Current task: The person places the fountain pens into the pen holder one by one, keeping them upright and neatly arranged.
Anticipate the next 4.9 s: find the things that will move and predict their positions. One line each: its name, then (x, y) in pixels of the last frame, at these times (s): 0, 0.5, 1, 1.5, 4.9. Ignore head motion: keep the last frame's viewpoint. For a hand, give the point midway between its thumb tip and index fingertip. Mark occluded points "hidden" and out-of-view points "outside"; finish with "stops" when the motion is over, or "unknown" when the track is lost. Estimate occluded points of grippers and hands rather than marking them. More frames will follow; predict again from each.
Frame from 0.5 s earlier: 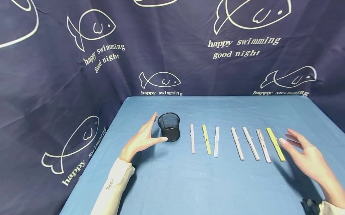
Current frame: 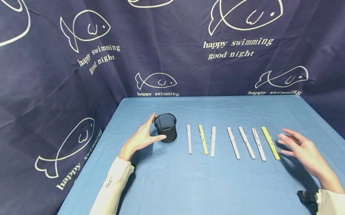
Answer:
right hand: (284, 133) (285, 134) (281, 132) (279, 132) (275, 134)

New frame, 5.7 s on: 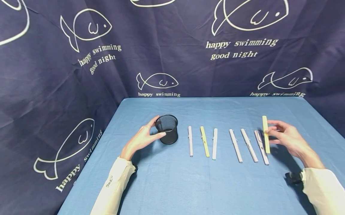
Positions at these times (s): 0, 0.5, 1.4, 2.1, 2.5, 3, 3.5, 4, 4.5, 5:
yellow fountain pen: (266, 134) (256, 129) (245, 124) (236, 122) (230, 122) (222, 121) (217, 119) (211, 118) (207, 118) (201, 118)
right hand: (270, 127) (261, 122) (249, 117) (240, 115) (233, 114) (226, 113) (221, 111) (215, 111) (210, 110) (206, 110)

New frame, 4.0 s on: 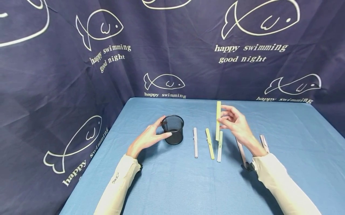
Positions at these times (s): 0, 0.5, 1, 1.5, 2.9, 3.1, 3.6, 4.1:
yellow fountain pen: (218, 121) (214, 120) (208, 119) (205, 119) (197, 117) (196, 117) (192, 116) (189, 115)
right hand: (222, 113) (217, 112) (213, 112) (209, 112) (201, 110) (200, 110) (197, 109) (194, 108)

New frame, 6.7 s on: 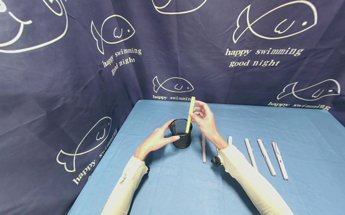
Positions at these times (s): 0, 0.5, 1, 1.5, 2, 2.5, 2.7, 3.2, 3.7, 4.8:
yellow fountain pen: (190, 115) (190, 115) (186, 132) stops
right hand: (195, 108) (195, 109) (198, 109) (206, 109) (213, 110) (222, 111) (226, 112) (233, 113) (241, 115) (260, 120)

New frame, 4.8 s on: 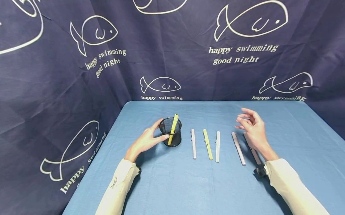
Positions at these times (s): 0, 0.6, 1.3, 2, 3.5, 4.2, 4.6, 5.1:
right hand: (244, 114) (248, 116) (257, 117) (264, 119) (272, 125) (275, 128) (274, 130) (273, 131)

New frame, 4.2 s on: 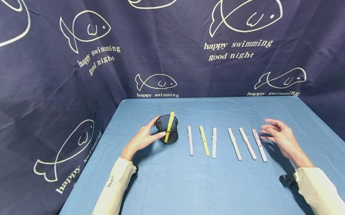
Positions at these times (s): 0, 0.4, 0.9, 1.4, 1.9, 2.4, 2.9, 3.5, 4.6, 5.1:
right hand: (270, 123) (269, 125) (268, 127) (266, 128) (263, 131) (262, 133) (259, 134) stops

